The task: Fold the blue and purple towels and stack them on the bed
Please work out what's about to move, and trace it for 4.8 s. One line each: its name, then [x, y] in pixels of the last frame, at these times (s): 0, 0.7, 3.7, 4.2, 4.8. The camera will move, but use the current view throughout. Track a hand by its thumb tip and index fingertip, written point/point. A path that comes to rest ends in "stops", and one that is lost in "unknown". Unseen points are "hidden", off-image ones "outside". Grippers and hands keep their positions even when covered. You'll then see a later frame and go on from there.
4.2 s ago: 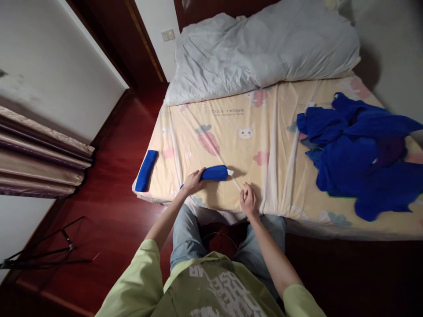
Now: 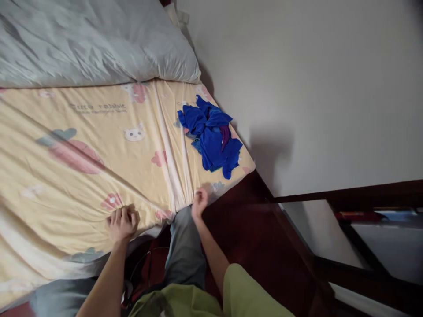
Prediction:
blue towel: [230, 157] [220, 174] outside hidden outside
right hand: [200, 191]/[200, 187] [197, 199]/[195, 198] [178, 286]/[179, 276] [190, 255]/[190, 252] [232, 213]/[226, 207]

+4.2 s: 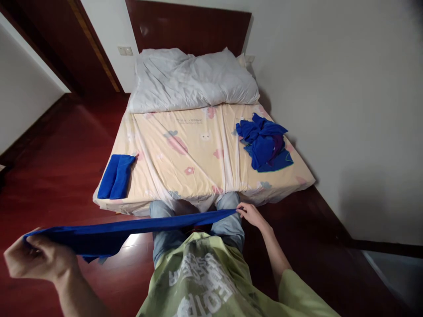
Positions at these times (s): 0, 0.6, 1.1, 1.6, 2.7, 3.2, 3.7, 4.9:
blue towel: [132, 231] [173, 195] [183, 189] [192, 185] [196, 133] [191, 171] [194, 176] [195, 174]
left hand: [39, 231]/[39, 243] [77, 202]/[70, 203] [82, 187]/[78, 187] [95, 183]/[90, 181] [104, 125]/[104, 124] [139, 191]/[138, 190] [135, 175]/[136, 175] [146, 173]/[141, 166]
right hand: [237, 208]/[236, 209] [276, 174]/[271, 172] [289, 168]/[288, 167] [293, 164]/[292, 163] [275, 127]/[274, 127] unknown

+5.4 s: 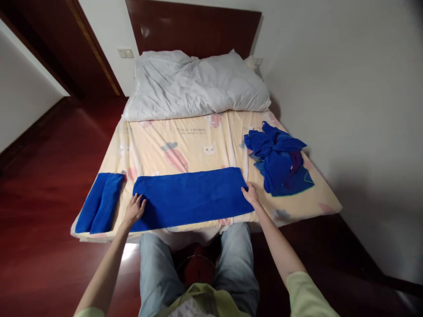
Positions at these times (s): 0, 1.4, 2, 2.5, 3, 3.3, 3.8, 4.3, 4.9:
left hand: [144, 201]/[142, 195] [154, 198]/[149, 189] [168, 267]/[167, 253] unknown
right hand: [242, 188]/[243, 184] [232, 188]/[235, 180] [242, 228]/[243, 217] [226, 239]/[223, 229] [206, 229]/[201, 224] [208, 246]/[205, 244] [208, 204]/[206, 205] [193, 171]/[192, 167] [190, 169]/[191, 169]

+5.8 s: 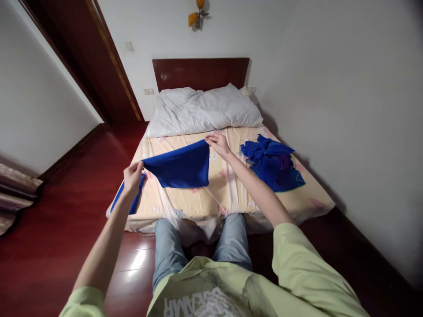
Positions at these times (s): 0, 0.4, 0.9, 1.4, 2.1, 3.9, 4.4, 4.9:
blue towel: [181, 165] [181, 164] [194, 170] [205, 186] [211, 206] [197, 190] [196, 191] [197, 193]
left hand: [141, 157]/[142, 162] [140, 143]/[140, 146] [160, 146]/[158, 148] [172, 163]/[168, 164] [168, 190]/[166, 188] [176, 207]/[175, 210] [180, 181]/[178, 184] [179, 169]/[179, 170]
right hand: [204, 139]/[205, 139] [210, 143]/[213, 140] [233, 155]/[235, 152] [246, 175]/[246, 172] [254, 193]/[255, 189] [217, 204]/[220, 205] [211, 179]/[212, 181] [213, 170]/[212, 172]

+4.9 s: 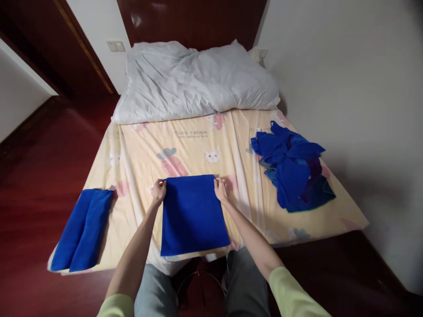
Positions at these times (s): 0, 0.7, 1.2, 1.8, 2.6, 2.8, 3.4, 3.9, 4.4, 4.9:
blue towel: [193, 213] [194, 212] [194, 203] [192, 205] [192, 205] [192, 205] [192, 205] [191, 207] [192, 216] [192, 214]
left hand: [166, 181]/[166, 181] [170, 180]/[172, 179] [169, 174]/[170, 171] [174, 248]/[176, 230] [165, 290]/[171, 280] [163, 286]/[168, 274] [160, 252]/[170, 234] [158, 255]/[171, 239] [158, 264]/[169, 249] [158, 262]/[168, 250]
right hand: [215, 181]/[214, 181] [211, 177]/[211, 177] [212, 170]/[212, 167] [217, 223]/[207, 215] [231, 265]/[223, 258] [232, 262]/[224, 257] [225, 241]/[216, 232] [225, 239]/[217, 234] [229, 252]/[218, 245] [230, 250]/[218, 242]

